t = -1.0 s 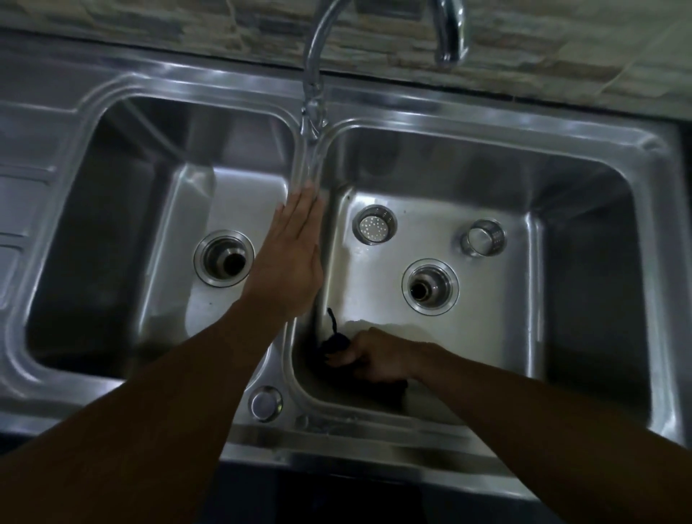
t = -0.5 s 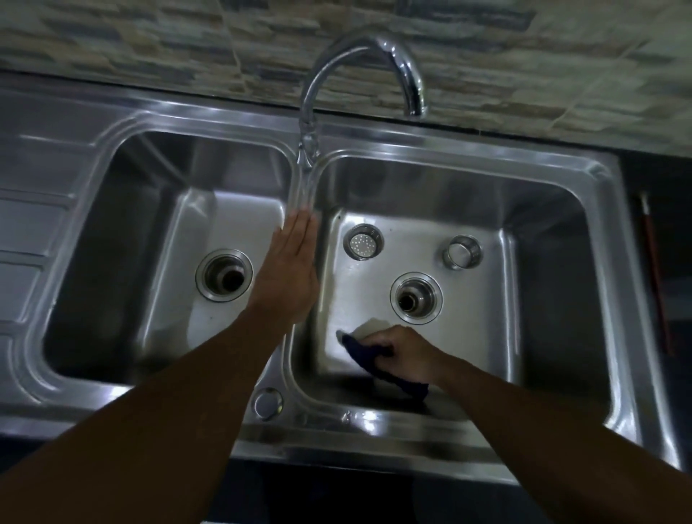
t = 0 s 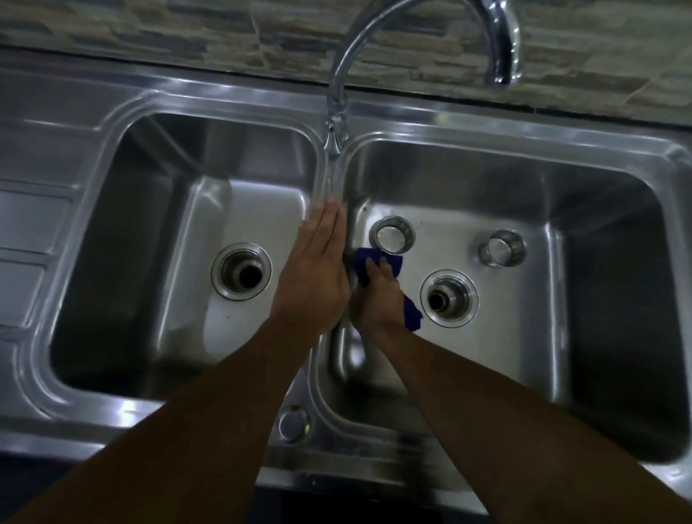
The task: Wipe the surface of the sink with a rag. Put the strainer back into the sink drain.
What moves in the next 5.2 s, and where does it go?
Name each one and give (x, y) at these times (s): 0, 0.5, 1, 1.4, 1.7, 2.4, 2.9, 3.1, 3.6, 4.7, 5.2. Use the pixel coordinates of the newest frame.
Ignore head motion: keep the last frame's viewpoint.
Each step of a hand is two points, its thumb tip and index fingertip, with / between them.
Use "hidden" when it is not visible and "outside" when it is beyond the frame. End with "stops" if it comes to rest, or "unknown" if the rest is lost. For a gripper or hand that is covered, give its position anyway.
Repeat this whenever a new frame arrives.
blue rag: (387, 283) (354, 322) (397, 383) (428, 395) (448, 364) outside outside outside outside outside outside
left hand: (339, 252)/(336, 202) (336, 259)/(339, 209) (374, 393)/(403, 327) (433, 378)/(427, 377) (456, 377)/(448, 375) outside outside outside outside (376, 278)/(374, 233) (359, 254)/(352, 213)
right hand: (366, 284)/(368, 260) (361, 339)/(343, 317) (403, 384)/(389, 363) (434, 453)/(446, 381) (510, 403)/(482, 355) outside outside outside outside (497, 324)/(501, 272) (481, 291)/(492, 243)

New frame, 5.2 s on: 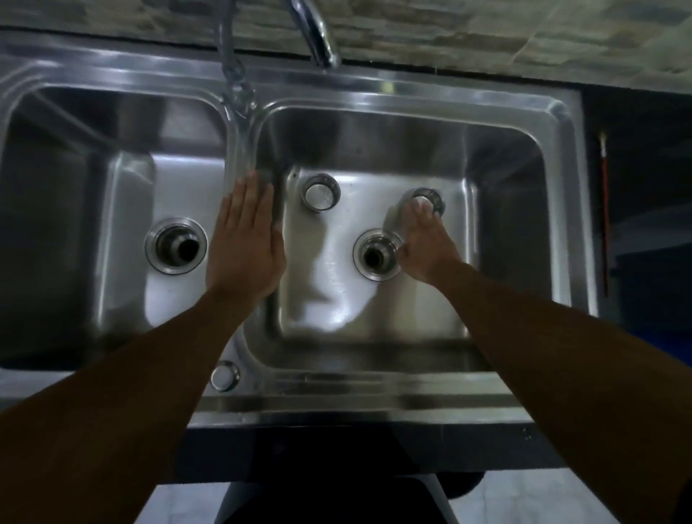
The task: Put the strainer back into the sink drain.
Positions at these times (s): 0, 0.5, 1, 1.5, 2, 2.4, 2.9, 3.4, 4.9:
metal sink strainer cup: (424, 203) (424, 203) (388, 239) (376, 251) stops
metal sink strainer cup: (320, 193) (320, 193) (320, 193) (320, 193) (320, 193) (320, 193) (324, 200) (299, 217) (167, 250)
left hand: (274, 223)/(264, 183) (270, 224)/(264, 185) (272, 222)/(267, 185) (272, 223)/(267, 185) (271, 223)/(267, 185) (269, 222)/(259, 180) (272, 227)/(256, 180) (179, 235)/(172, 194) outside
right hand: (400, 247)/(409, 202) (405, 214)/(426, 180) (373, 258)/(394, 217) (362, 266)/(383, 231) (361, 262)/(379, 235) (318, 221)/(332, 184) (308, 224)/(332, 169) (280, 247)/(295, 188) (165, 271)/(159, 224)

